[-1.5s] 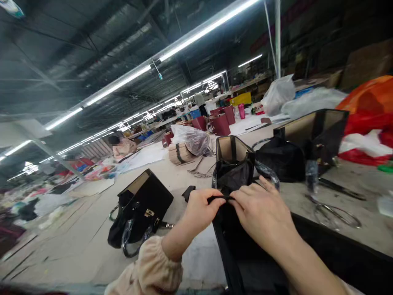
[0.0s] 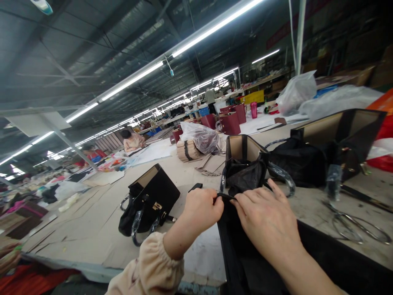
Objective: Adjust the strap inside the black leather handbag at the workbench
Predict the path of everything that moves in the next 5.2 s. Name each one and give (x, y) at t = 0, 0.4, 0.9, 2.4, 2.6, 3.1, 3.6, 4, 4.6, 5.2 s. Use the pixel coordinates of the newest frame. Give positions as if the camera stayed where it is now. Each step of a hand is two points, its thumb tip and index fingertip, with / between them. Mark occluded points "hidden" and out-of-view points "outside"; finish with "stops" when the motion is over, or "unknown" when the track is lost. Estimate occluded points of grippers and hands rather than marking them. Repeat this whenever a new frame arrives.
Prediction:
black leather handbag: (267, 258) (268, 260) (269, 269) outside outside outside outside outside outside (272, 294)
left hand: (213, 200)/(208, 207) (214, 197)/(209, 205) (213, 205)/(210, 208) (196, 241)/(197, 233) (200, 231)/(204, 224) (200, 222)/(204, 227) (202, 218)/(207, 212) (207, 216)/(212, 216) (208, 210)/(209, 209) (209, 210)/(210, 211)
right hand: (231, 202)/(233, 206) (233, 204)/(233, 206) (230, 202)/(234, 207) (205, 229)/(215, 235) (208, 226)/(215, 229) (210, 222)/(218, 231) (220, 226)/(222, 214) (222, 226)/(225, 224) (217, 215)/(222, 219) (253, 221)/(255, 219)

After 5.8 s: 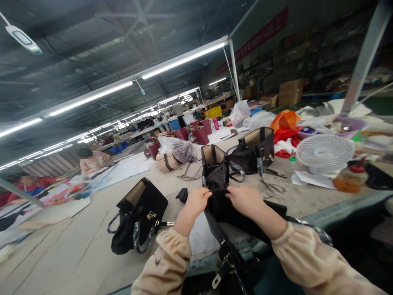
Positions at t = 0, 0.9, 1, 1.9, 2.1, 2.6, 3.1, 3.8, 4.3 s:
black leather handbag: (239, 229) (234, 230) (235, 231) (227, 229) (225, 228) (226, 226) (229, 223) (232, 222) (233, 223)
left hand: (204, 195)/(204, 202) (192, 199)/(189, 203) (192, 199)/(189, 202) (189, 198)/(188, 202) (189, 198)/(188, 201) (189, 198)/(188, 201) (190, 197)/(187, 200) (187, 199)/(185, 202) (187, 199)/(185, 203)
right hand: (222, 196)/(226, 198) (219, 200)/(223, 201) (218, 200)/(222, 201) (204, 189)/(207, 192) (204, 190)/(206, 192) (197, 195)/(201, 196) (201, 194)/(207, 194) (243, 208)/(242, 202) (269, 219)/(269, 221)

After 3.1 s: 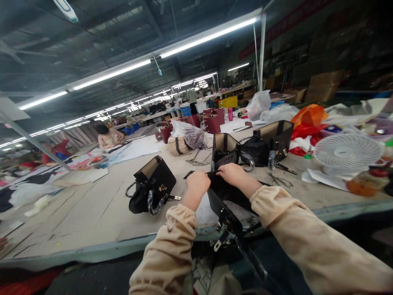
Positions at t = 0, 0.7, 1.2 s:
right hand: (210, 175)/(214, 177) (248, 192)/(247, 188) (271, 204)/(270, 206)

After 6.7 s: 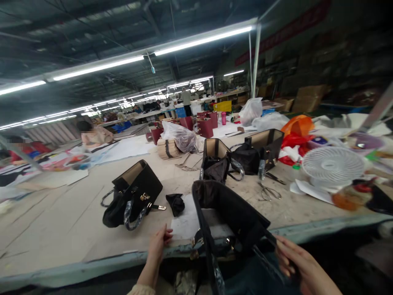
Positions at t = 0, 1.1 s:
black leather handbag: (230, 225) (198, 231)
left hand: (163, 228)/(163, 234) outside/(213, 268)
right hand: (276, 247)/(268, 242) outside/(202, 262)

